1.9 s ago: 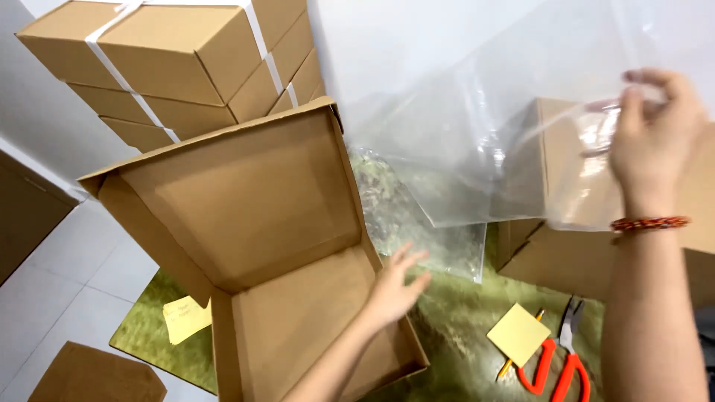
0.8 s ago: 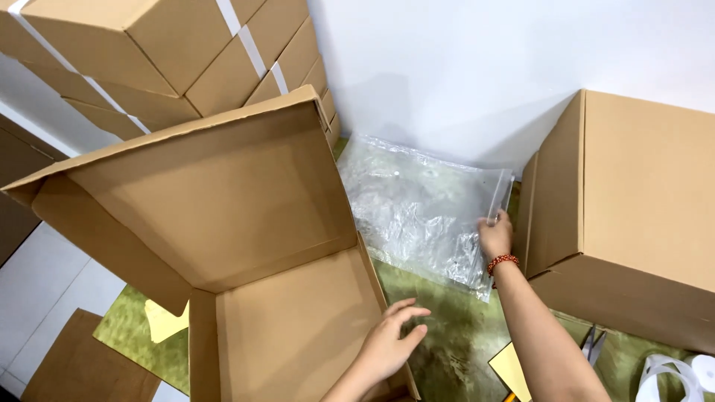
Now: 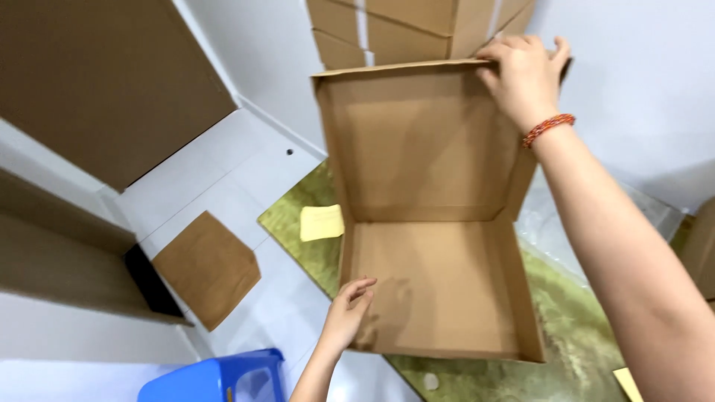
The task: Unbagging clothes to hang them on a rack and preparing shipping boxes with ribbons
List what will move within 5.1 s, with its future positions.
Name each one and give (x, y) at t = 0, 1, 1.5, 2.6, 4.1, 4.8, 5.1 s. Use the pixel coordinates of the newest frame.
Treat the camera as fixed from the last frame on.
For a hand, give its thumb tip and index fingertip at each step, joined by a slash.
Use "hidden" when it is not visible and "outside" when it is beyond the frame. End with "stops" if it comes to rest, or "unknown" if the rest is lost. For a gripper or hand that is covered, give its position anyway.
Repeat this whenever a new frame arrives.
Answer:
plain cardboard mailer box: (430, 218) (429, 269) (433, 294) (433, 278) (425, 253) (432, 249) (437, 227)
left hand: (370, 293)/(375, 282) (309, 308)/(318, 303) (333, 324)/(329, 312) (244, 248)/(292, 223) (273, 216)/(300, 206) (285, 227)/(309, 210) (328, 249)/(306, 210)
right hand: (485, 70)/(481, 52) (490, 352)/(487, 347) (531, 329)/(539, 311) (647, 293)/(576, 259) (617, 252)/(588, 235) (575, 252)/(564, 232) (536, 286)/(576, 248)

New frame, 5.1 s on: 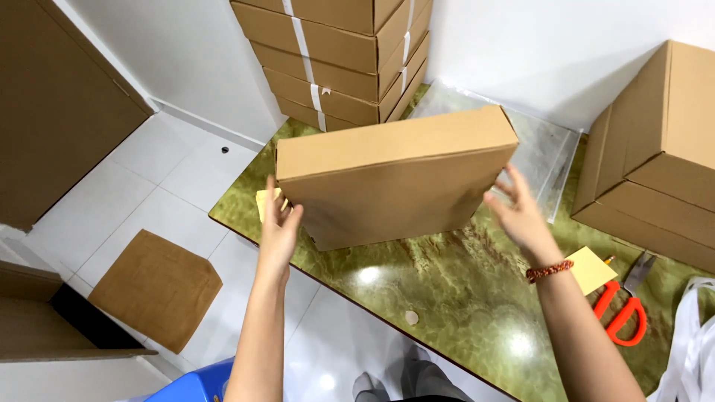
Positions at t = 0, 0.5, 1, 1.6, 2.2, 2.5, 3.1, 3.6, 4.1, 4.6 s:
plain cardboard mailer box: (393, 181) (388, 187) (431, 168) outside outside outside outside stops
left hand: (300, 207)/(269, 176) (276, 209)/(283, 200) (324, 204)/(325, 199) (678, 211)/(662, 171) (675, 211)/outside (658, 188)/(711, 154) (505, 180)/(500, 153) (332, 104)/(334, 83) (280, 84)/(285, 67) (266, 83)/(271, 68)
right hand: (487, 198)/(512, 159) (513, 146)/(503, 158) (610, 174)/(613, 189) outside outside outside (538, 189)/(554, 159) (376, 22)/outside outside outside

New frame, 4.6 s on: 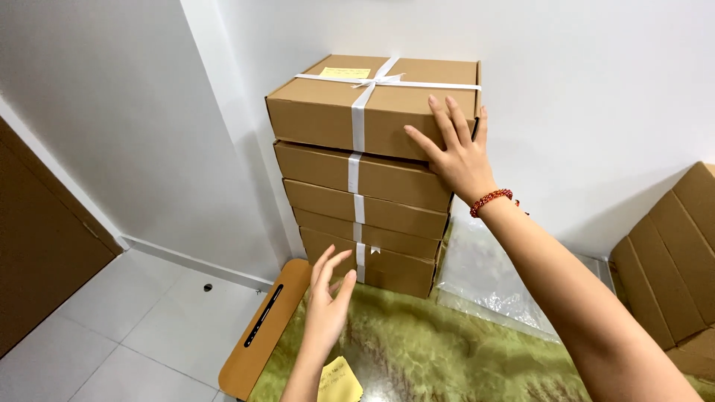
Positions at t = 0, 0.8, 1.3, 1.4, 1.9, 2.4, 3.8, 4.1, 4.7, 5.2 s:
cardboard mailer box, ribbon-tied type: (378, 100) (515, 134) (626, 372) (595, 395) (522, 396) (522, 382) stops
yellow handwritten sticky note: (345, 74) (345, 74) (345, 74) (345, 74) (345, 74) (468, 359) (334, 388) (330, 392) (324, 390) (321, 385)
left hand: (352, 274)/(351, 254) (416, 294)/(415, 273) (521, 329)/(491, 305) (506, 360)/(485, 337) outside/(427, 383) (448, 355)/(443, 345) (314, 398)/(309, 398) (311, 395)/(307, 395) (307, 391)/(303, 392) (305, 382)/(302, 383)
right hand: (439, 142)/(408, 124) (634, 235)/(680, 201) outside outside outside outside (374, 376)/(372, 361) (355, 380)/(358, 378) (350, 380)/(355, 383) (346, 386)/(351, 386)

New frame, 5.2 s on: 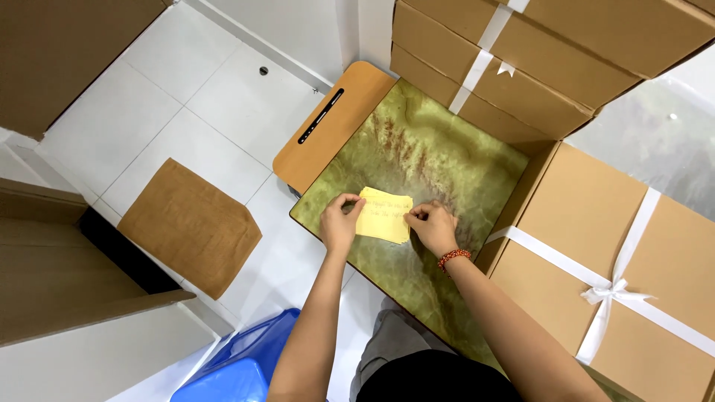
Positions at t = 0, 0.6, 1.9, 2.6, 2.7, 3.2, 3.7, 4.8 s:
cardboard mailer box, ribbon-tied type: (609, 279) (609, 279) (609, 279) (609, 279) (609, 279) (609, 279) (609, 279) (667, 305)
white ribbon: (612, 293) (612, 293) (616, 291) (606, 288) (616, 294) (631, 301) (613, 290) (583, 274)
left hand: (364, 203)/(360, 203) (369, 204)/(356, 200) (586, 316)/(582, 297) (568, 282)/(560, 283) (556, 274)/(549, 278) (634, 270)/(629, 259) (713, 237)/outside (542, 269)/(492, 249)
right hand: (404, 218)/(408, 219) (404, 207)/(418, 214) (625, 304)/(633, 283) (655, 304)/(657, 301) (679, 311)/(675, 307) outside (571, 327)/(561, 316) (585, 290)/(604, 271)

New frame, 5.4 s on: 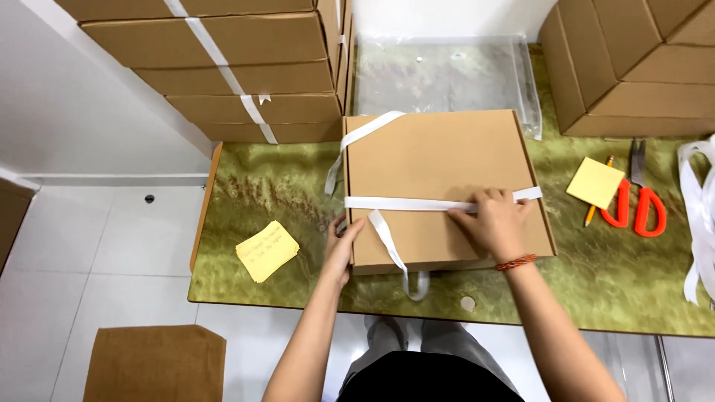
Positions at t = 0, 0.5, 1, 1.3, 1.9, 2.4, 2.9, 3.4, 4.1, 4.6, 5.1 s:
cardboard mailer box, ribbon-tied type: (445, 190) (455, 192) (472, 208) (490, 215) (504, 226) (493, 222) (511, 297) stops
white ribbon: (430, 204) (411, 273) (403, 273) (381, 282) outside outside outside outside outside outside outside
left hand: (363, 218)/(345, 216) (366, 224)/(356, 223) (387, 241)/(365, 242) (350, 239)/(352, 228) outside unknown
right hand: (453, 214)/(470, 208) (461, 338)/(458, 341) (509, 239)/(495, 250) (531, 245)/(519, 252) (544, 261)/(530, 253) (534, 251)/(532, 260) (478, 326)/(459, 308) outside outside outside outside

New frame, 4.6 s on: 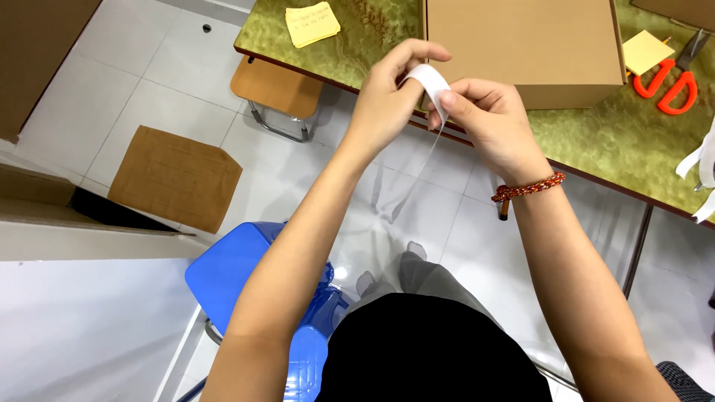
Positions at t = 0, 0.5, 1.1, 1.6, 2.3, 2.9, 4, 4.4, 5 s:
white ribbon: (433, 92) (425, 102) (460, 88) (424, 146) (369, 118) (449, 129) (462, 82) (456, 84) (460, 96)
left hand: (416, 89)/(445, 60) (416, 117)/(427, 98) (439, 175)/(452, 176) (455, 134)/(466, 127) (307, 27)/(317, 25) (385, 169)/(395, 172) (426, 121)/(438, 116) (450, 112)/(447, 105) (461, 134)/(460, 131)
right hand: (441, 94)/(435, 114) (434, 90)/(419, 91) (489, 16)/outside (436, 143)/(435, 139) (427, 174)/(416, 195) (450, 101)/(434, 112) (473, 35)/(446, 43) (466, 32)/(441, 37) (473, 33)/(451, 36)

